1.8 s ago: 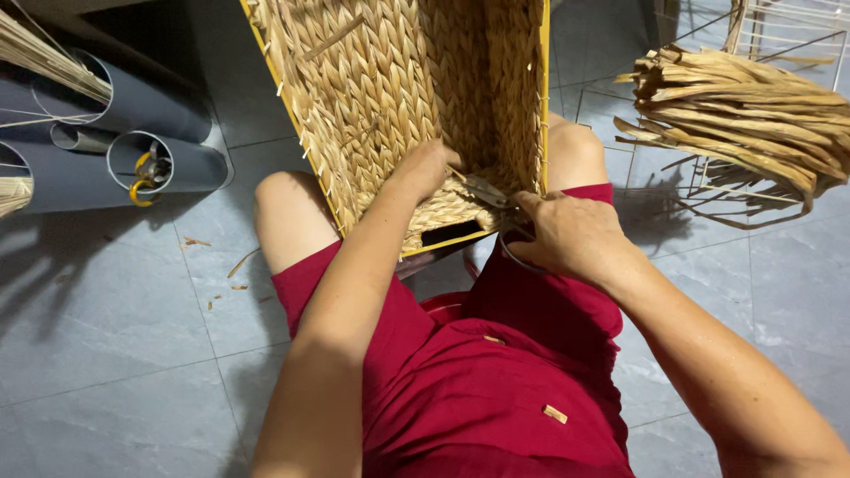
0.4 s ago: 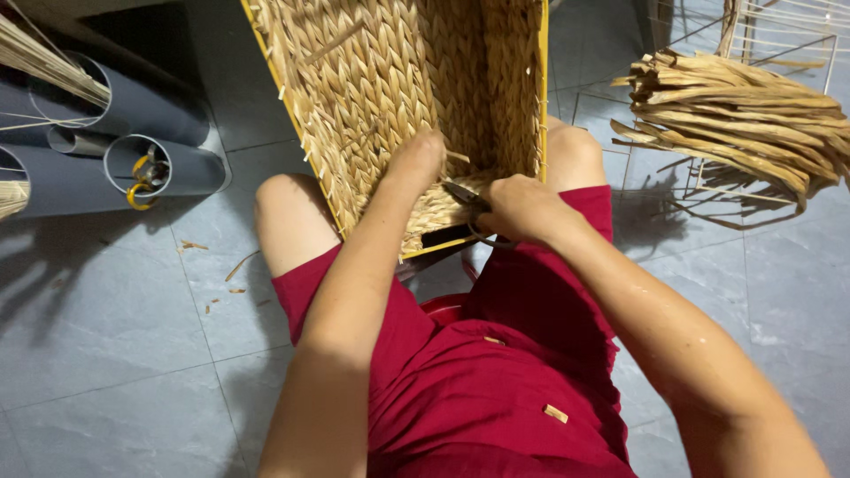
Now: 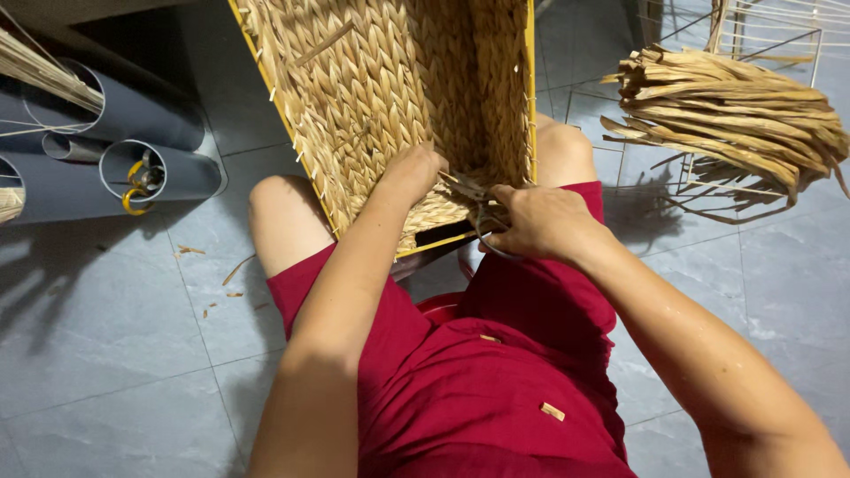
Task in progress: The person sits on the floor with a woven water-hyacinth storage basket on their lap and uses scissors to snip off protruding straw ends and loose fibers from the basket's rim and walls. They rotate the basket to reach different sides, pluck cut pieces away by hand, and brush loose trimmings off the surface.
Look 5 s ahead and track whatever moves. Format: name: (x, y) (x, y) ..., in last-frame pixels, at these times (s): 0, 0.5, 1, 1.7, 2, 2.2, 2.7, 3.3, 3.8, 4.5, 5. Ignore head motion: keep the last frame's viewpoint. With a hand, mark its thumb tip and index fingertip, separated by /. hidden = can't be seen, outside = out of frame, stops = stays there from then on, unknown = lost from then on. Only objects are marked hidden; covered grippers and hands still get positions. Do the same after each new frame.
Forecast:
woven water-hyacinth basket: (402, 106) (407, 109) (410, 106) (408, 110) (402, 110) (403, 108) (410, 111) (409, 120) (409, 123) stops
large metal scissors: (486, 210) (470, 203) (470, 201) (481, 206) (472, 204) (463, 201) (462, 201) (479, 208) (477, 212) (492, 220) (473, 228)
left hand: (432, 171)/(449, 168) (436, 162)/(437, 166) (440, 165)/(444, 168) (435, 168)/(436, 167) (429, 167)/(427, 165) (428, 163)/(426, 161) (425, 167)/(428, 165) (384, 161)/(388, 154) (399, 177)/(401, 177) (428, 195)/(419, 191) (377, 183)/(377, 182)
right hand: (488, 245)/(500, 197) (459, 226)/(495, 205) (469, 214)/(476, 203) (479, 223)/(487, 202) (465, 235)/(496, 207) (453, 226)/(474, 198) (461, 215)/(478, 198) (488, 241)/(489, 192) (484, 246)/(489, 204) (504, 255)/(505, 206) (485, 260)/(481, 211)

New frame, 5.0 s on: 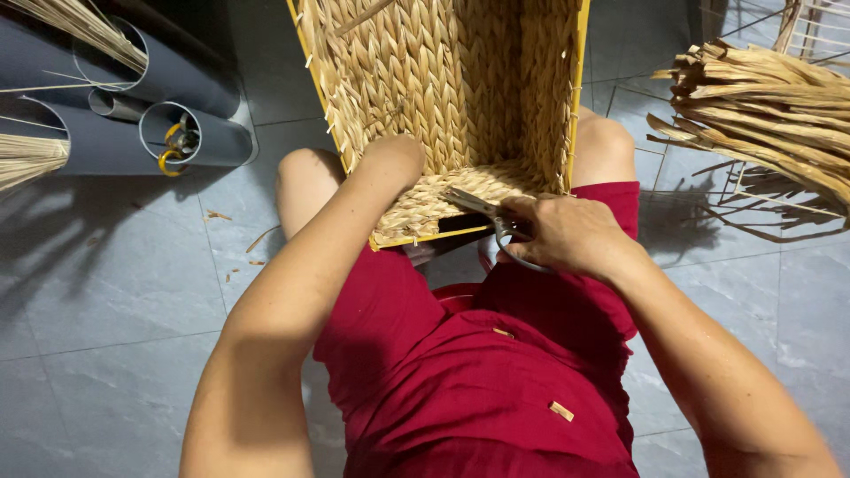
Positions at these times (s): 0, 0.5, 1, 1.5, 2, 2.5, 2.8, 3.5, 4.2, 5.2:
large metal scissors: (498, 219) (477, 217) (495, 249) (468, 247) (469, 250) (473, 251) (511, 244) (473, 248) (475, 246) (463, 251)
left hand: (405, 165)/(404, 164) (397, 186)/(400, 179) (408, 211)/(412, 204) (401, 221)/(400, 211) (407, 226)/(408, 213) (410, 216)/(415, 200) (296, 192)/(286, 154) (392, 223)/(387, 217) (395, 216)/(388, 214) (398, 216)/(394, 213)
right hand: (507, 253)/(508, 203) (484, 252)/(484, 204) (513, 299)/(503, 230) (482, 291)/(467, 225) (486, 274)/(468, 234) (493, 274)/(472, 235) (516, 287)/(515, 233) (488, 293)/(480, 234) (484, 291)/(481, 231) (475, 276)/(463, 234)

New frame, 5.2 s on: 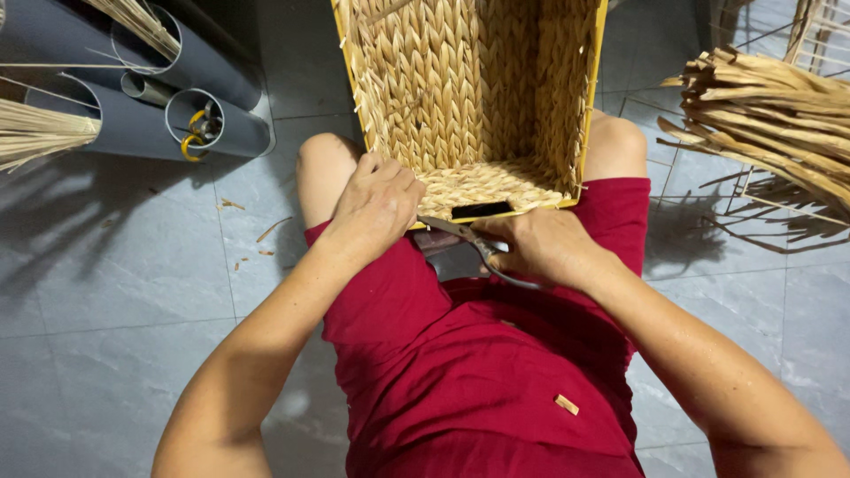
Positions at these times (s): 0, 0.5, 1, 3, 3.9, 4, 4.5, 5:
woven water-hyacinth basket: (473, 102) (472, 98) (469, 106) (469, 106) (439, 109) (446, 118) (434, 106) (427, 100)
large metal scissors: (474, 239) (476, 236) (634, 193) (593, 219) (641, 237) (633, 236) (633, 241) (641, 234)
left hand: (414, 201)/(410, 198) (415, 198)/(413, 192) (352, 154)/(295, 91) (488, 154)/(496, 109) (492, 219)/(531, 198) (491, 224)/(531, 202) (546, 183)/(545, 170) (581, 158)/(571, 161)
right hand: (485, 264)/(475, 223) (485, 264)/(482, 223) (639, 206)/(613, 183) (591, 244)/(604, 196) (644, 268)/(638, 235) (639, 266)/(631, 233) (643, 266)/(629, 236) (664, 261)/(636, 234)

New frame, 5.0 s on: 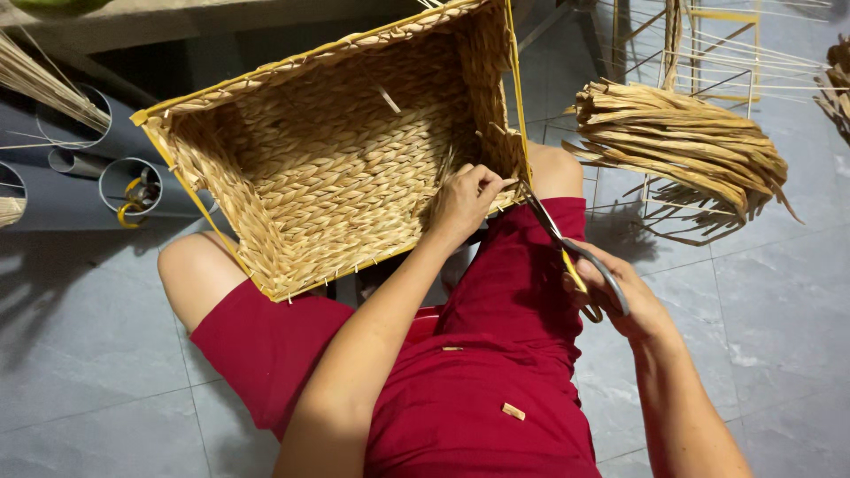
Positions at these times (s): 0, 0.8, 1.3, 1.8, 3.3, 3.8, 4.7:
large metal scissors: (560, 243) (551, 225) (563, 228) (549, 212) (499, 197) (486, 201) (473, 197)
left hand: (501, 182)/(493, 186) (492, 174)/(482, 176) (511, 173)/(504, 176) (500, 169)/(493, 172) (454, 177)/(450, 180) (456, 175)/(453, 179) (443, 175)/(434, 178)
right hand: (581, 263)/(558, 243) (554, 243)/(543, 225) (585, 247)/(558, 228) (545, 219)/(537, 210) (497, 223)/(514, 197) (485, 216)/(501, 201) (472, 224)/(500, 201)

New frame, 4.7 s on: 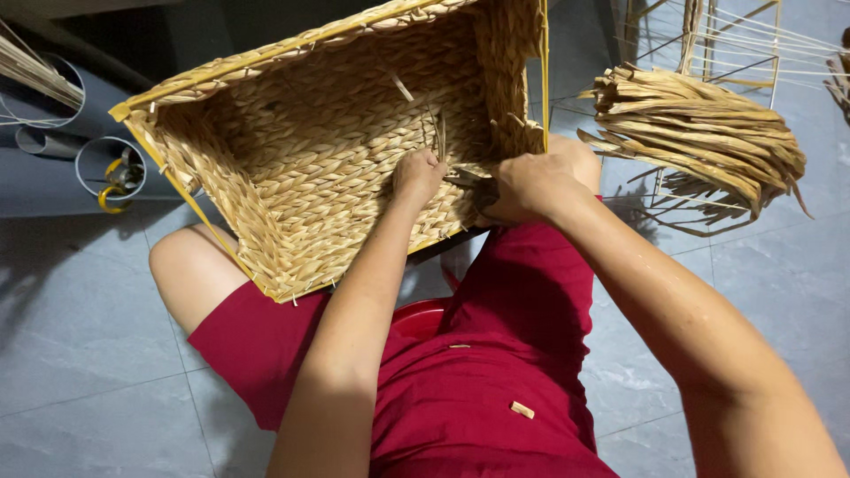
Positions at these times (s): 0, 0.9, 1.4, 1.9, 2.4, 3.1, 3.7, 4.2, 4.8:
large metal scissors: (483, 189) (496, 198) (488, 193) (538, 190) (539, 205) (523, 223) (471, 221) (454, 230) (481, 212)
left hand: (449, 162)/(440, 165) (429, 176)/(423, 166) (447, 173)/(435, 164) (389, 135)/(393, 140) (416, 199)/(421, 181) (425, 203)/(420, 199) (413, 201)/(406, 201) (408, 192)/(407, 194) (421, 182)/(419, 183)
right hand: (482, 218)/(511, 193) (502, 232)/(510, 187) (490, 216)/(515, 194) (541, 218)/(548, 193) (538, 234)/(546, 193) (529, 253)/(532, 211) (481, 251)/(476, 211) (467, 252)/(468, 221) (492, 238)/(487, 196)

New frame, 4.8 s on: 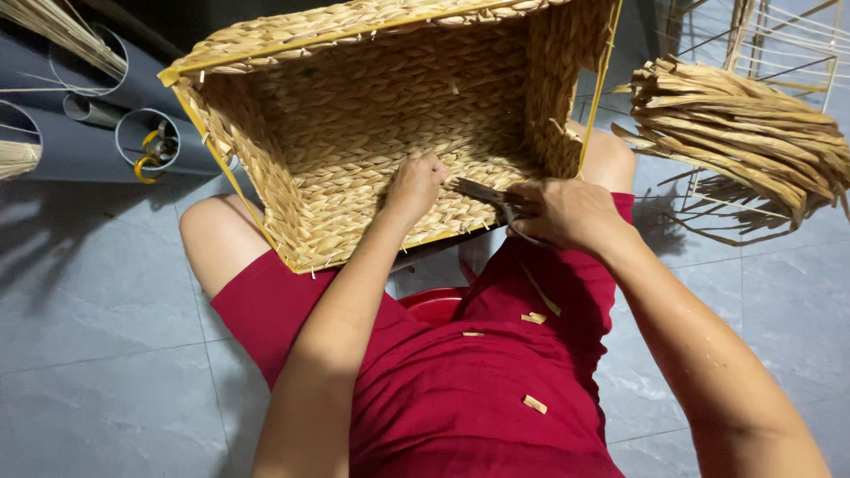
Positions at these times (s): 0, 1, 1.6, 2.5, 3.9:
woven water-hyacinth basket: (393, 125) (405, 124) (411, 118) stops
large metal scissors: (505, 202) (484, 211) (443, 208) (430, 214) (426, 201)
left hand: (446, 170)/(443, 171) (364, 191)/(381, 182) (380, 192)/(378, 193) (359, 177)/(368, 169) (335, 179)/(349, 175)
right hand: (515, 228)/(512, 187) (494, 240)/(492, 194) (449, 239)/(451, 193) (447, 233)/(433, 206) (433, 221)/(427, 183)

